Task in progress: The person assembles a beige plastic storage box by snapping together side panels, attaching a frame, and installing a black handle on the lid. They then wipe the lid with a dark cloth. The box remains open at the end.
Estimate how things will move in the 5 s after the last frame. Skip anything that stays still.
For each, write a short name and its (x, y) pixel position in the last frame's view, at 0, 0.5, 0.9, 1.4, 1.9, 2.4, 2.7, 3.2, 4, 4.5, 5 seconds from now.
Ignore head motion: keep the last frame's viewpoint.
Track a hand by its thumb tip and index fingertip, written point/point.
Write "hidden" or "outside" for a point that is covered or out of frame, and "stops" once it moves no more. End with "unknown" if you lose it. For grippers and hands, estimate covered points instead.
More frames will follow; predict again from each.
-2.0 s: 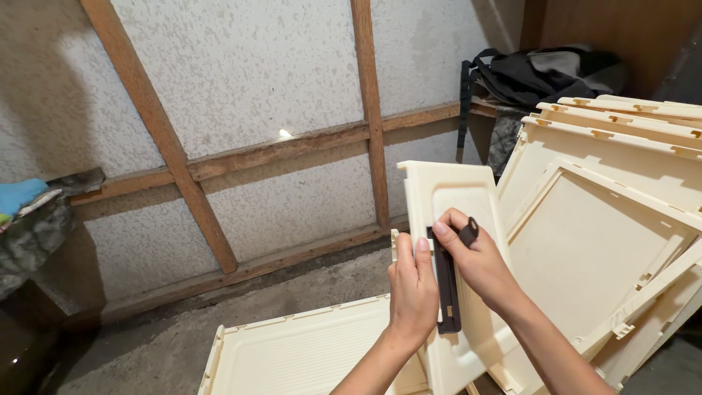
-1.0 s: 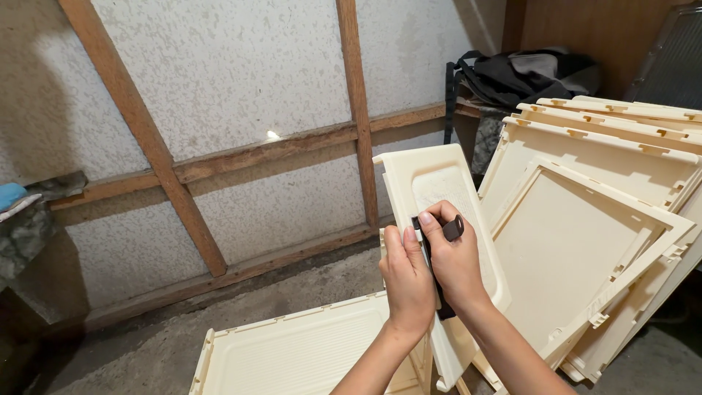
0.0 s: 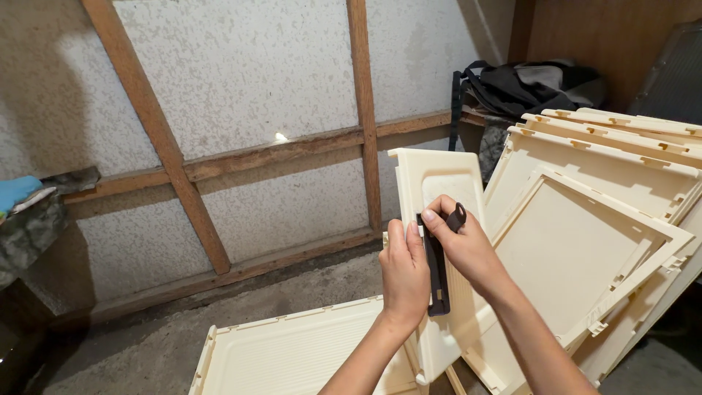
small beige ribbed side panel: (452, 263) (453, 247) (435, 245) (440, 255) (419, 235) (422, 250) (419, 252) (439, 250) (428, 245) (425, 246) (438, 242)
dark plastic handle strip: (434, 267) (432, 258) (427, 256) (419, 256) (408, 222) (406, 233) (406, 235) (435, 247) (420, 267) (423, 266) (425, 263)
small dark tab with ring hole: (456, 217) (447, 243) (444, 230) (432, 231) (434, 245) (426, 253) (425, 253) (469, 215) (447, 235) (447, 229) (440, 235)
left hand: (413, 225)/(412, 240) (404, 213)/(414, 236) (404, 218)/(414, 239) (386, 211)/(397, 235) (385, 213)/(391, 234) (383, 219)/(388, 240) (384, 221)/(387, 244) (414, 232)/(410, 246) (397, 214)/(404, 233) (401, 215)/(409, 229) (400, 222)/(412, 241)
right hand: (426, 212)/(429, 226) (423, 221)/(431, 232) (420, 210)/(429, 231) (407, 220)/(419, 237) (409, 250)/(408, 266) (402, 261)/(411, 279) (402, 263)/(414, 285) (445, 208)/(445, 225) (420, 221)/(420, 233) (419, 215)/(419, 226) (416, 220)/(419, 227)

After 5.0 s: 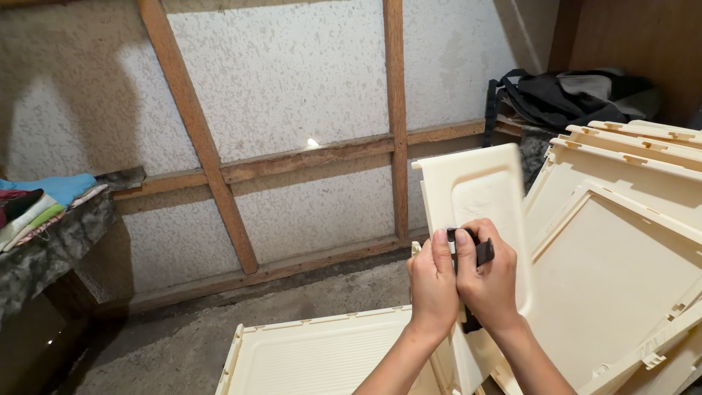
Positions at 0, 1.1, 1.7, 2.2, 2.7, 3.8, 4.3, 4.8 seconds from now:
small beige ribbed side panel: (480, 258) (527, 297) (513, 287) (554, 281) outside outside outside outside
dark plastic handle strip: (463, 279) (532, 236) (525, 237) (614, 255) outside outside stops
small dark tab with ring hole: (484, 251) (603, 202) (598, 200) (690, 216) outside outside outside outside
left hand: (441, 235)/(452, 255) (494, 276)/(499, 296) (445, 232)/(456, 267) (507, 239)/(519, 253) (648, 250)/(664, 278) (650, 248)/(676, 279) (658, 253)/(685, 273) (642, 237)/(669, 260)
right hand: (459, 234)/(461, 241) (571, 176)/(561, 190) (566, 184)/(554, 198) (637, 206)/(634, 217) outside outside outside outside

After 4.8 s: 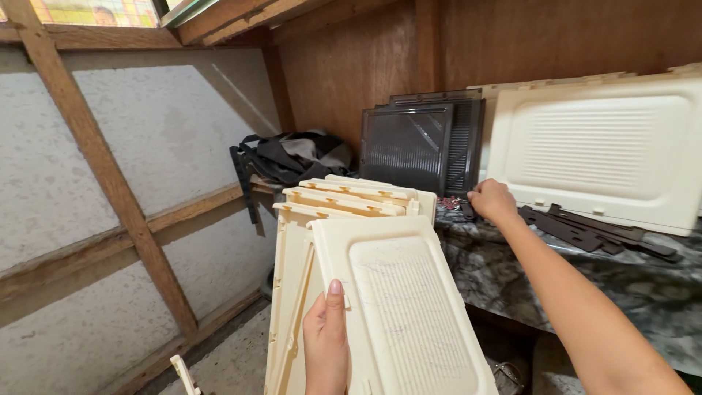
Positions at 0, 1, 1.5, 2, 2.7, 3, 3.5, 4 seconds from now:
small beige ribbed side panel: (400, 313) (422, 236) (569, 155) (695, 106) (621, 151) (607, 155) (621, 155) (630, 162)
left hand: (333, 284)/(361, 292) (355, 248)/(377, 240) (509, 194)/(516, 181) (576, 229)/(551, 220) (557, 281)/(557, 248) (554, 281)/(554, 246) (539, 283)/(540, 244) (460, 291)/(457, 252)
right hand: (468, 194)/(475, 197) (583, 224)/(584, 218) outside outside (689, 201)/outside (684, 200)/outside (682, 198)/outside (497, 222)/(512, 189)

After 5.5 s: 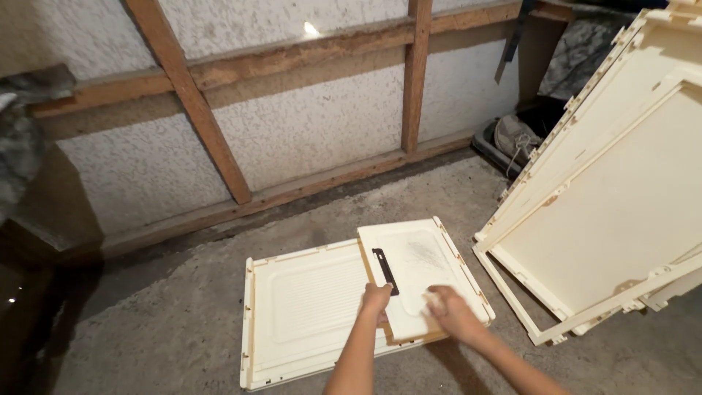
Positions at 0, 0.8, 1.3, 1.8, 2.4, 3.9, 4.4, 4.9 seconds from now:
small beige side panel with scuff marks: (419, 276) (421, 282) (423, 284) (437, 260) (546, 236) outside outside outside
dark plastic handle strip: (385, 270) (384, 277) (383, 282) (394, 260) (496, 221) outside outside outside
left hand: (390, 284)/(381, 290) (395, 291)/(387, 292) (394, 296)/(373, 295) (409, 282)/(396, 267) (487, 208)/(494, 213) (696, 135)/(674, 187) (679, 139)/(672, 185) (666, 144)/(667, 186)
right hand: (428, 302)/(430, 289) (492, 317)/(486, 297) (496, 321)/(486, 297) (499, 287)/(495, 287) (564, 220)/(563, 209) (684, 165)/(674, 190) (666, 173)/(659, 197) (672, 159)/(663, 188)

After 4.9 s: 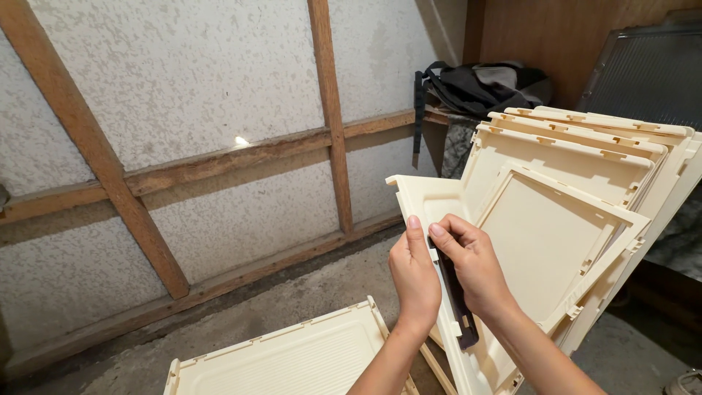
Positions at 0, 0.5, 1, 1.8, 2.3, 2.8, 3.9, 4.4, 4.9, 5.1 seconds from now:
small beige side panel with scuff marks: (452, 285) (449, 281) (491, 275) (513, 269) (616, 258) outside outside outside outside outside
dark plastic handle strip: (456, 294) (457, 292) (523, 228) (546, 245) outside outside outside stops
left hand: (412, 219)/(434, 245) (413, 222)/(434, 245) (456, 252)/(466, 273) (436, 230)/(463, 242) (504, 221)/(520, 221) (594, 218)/(619, 230) (648, 183)/(674, 197) outside outside outside
right hand: (433, 227)/(436, 246) (430, 226)/(431, 244) (533, 169)/(524, 184) (593, 216)/(596, 216) outside outside outside outside outside outside

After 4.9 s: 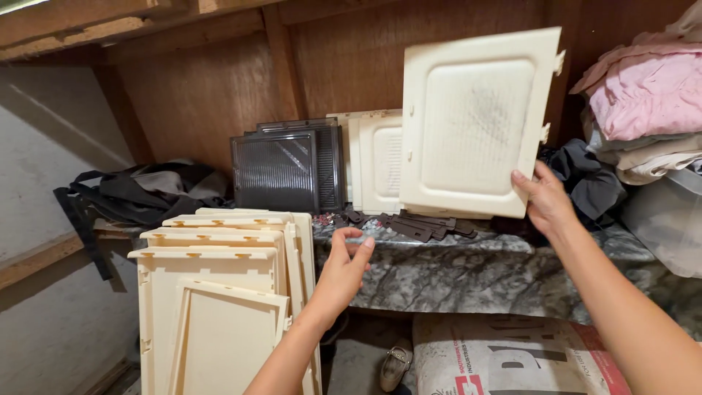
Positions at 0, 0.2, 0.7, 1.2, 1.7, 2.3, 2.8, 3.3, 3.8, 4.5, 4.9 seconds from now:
small beige side panel with scuff marks: (478, 126) (496, 134) (495, 146) (487, 147) (491, 147) (476, 158) hidden hidden hidden hidden hidden
left hand: (369, 241)/(359, 235) (376, 250)/(367, 242) (358, 266)/(351, 260) (364, 267)/(356, 260) (348, 271)/(340, 261) (319, 289)/(312, 280) outside outside outside outside outside
right hand: (514, 172)/(513, 159) (519, 183)/(521, 174) (535, 183)/(537, 174) (513, 192)/(547, 172) (504, 197)/(550, 170) (379, 237)/(381, 212) outside outside outside outside outside

